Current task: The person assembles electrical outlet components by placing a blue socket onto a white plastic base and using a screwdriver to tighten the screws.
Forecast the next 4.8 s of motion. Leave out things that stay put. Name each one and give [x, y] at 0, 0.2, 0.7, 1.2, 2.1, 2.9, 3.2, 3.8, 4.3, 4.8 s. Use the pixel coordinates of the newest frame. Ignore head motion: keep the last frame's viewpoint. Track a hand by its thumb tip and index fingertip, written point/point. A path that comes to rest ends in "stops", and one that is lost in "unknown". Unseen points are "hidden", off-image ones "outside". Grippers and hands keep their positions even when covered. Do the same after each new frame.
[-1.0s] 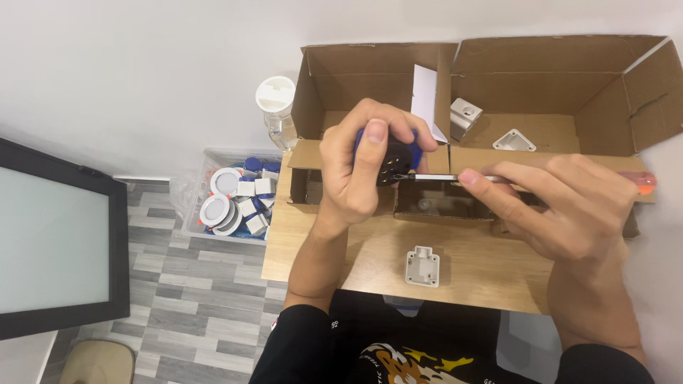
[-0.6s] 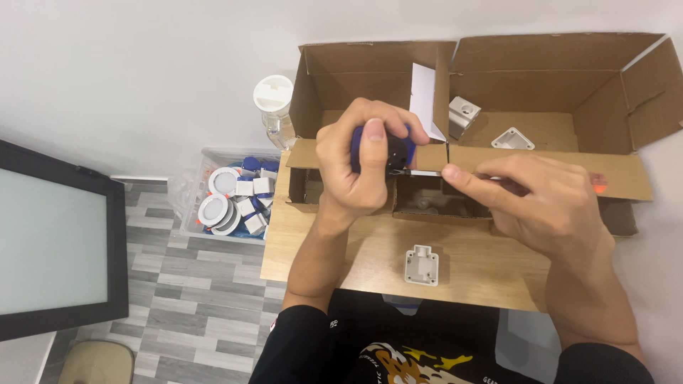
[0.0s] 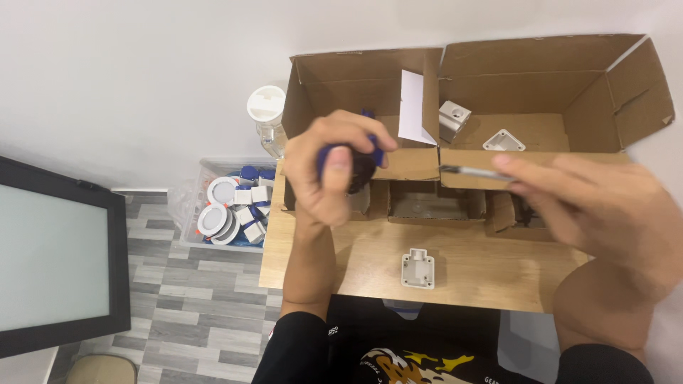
blue socket with hinged lid: [354, 164] [352, 159] [343, 161] [382, 141] [447, 153] [453, 156] [453, 166] [449, 167] [445, 163] [444, 171]
screwdriver with orange handle: [512, 176] [576, 162] [645, 159] [561, 186] [514, 209] [500, 204] [517, 215] [591, 131] [575, 184] [525, 224]
left hand: [341, 150]/[368, 151] [329, 175]/[354, 139] [365, 220]/[317, 115] [402, 186]/[373, 92] [430, 201]/[475, 110] [444, 171]/[475, 100] [427, 145]/[478, 106] [419, 139]/[473, 127] [415, 141]/[469, 129] [413, 155]/[463, 134]
right hand: [520, 181]/[501, 157] [581, 173]/[570, 141] [608, 149]/[617, 125] [562, 150]/[554, 140] [450, 199]/[481, 154] [441, 178]/[472, 150] [456, 205]/[483, 152] [543, 134]/[469, 149] [536, 173]/[496, 155] [476, 214]/[485, 163]

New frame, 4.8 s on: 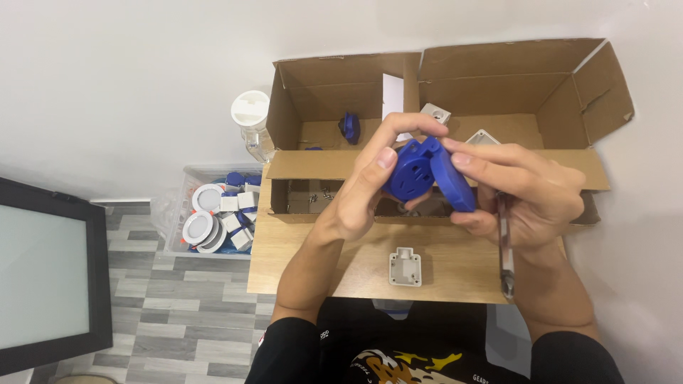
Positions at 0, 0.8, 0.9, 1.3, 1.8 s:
screwdriver with orange handle: [503, 219] [542, 193] [543, 194] [533, 198] [514, 201]
right hand: [457, 211]/[463, 162] [501, 189]/[468, 146] [500, 190]/[467, 147] [494, 193]/[462, 151] [471, 210]/[460, 153]

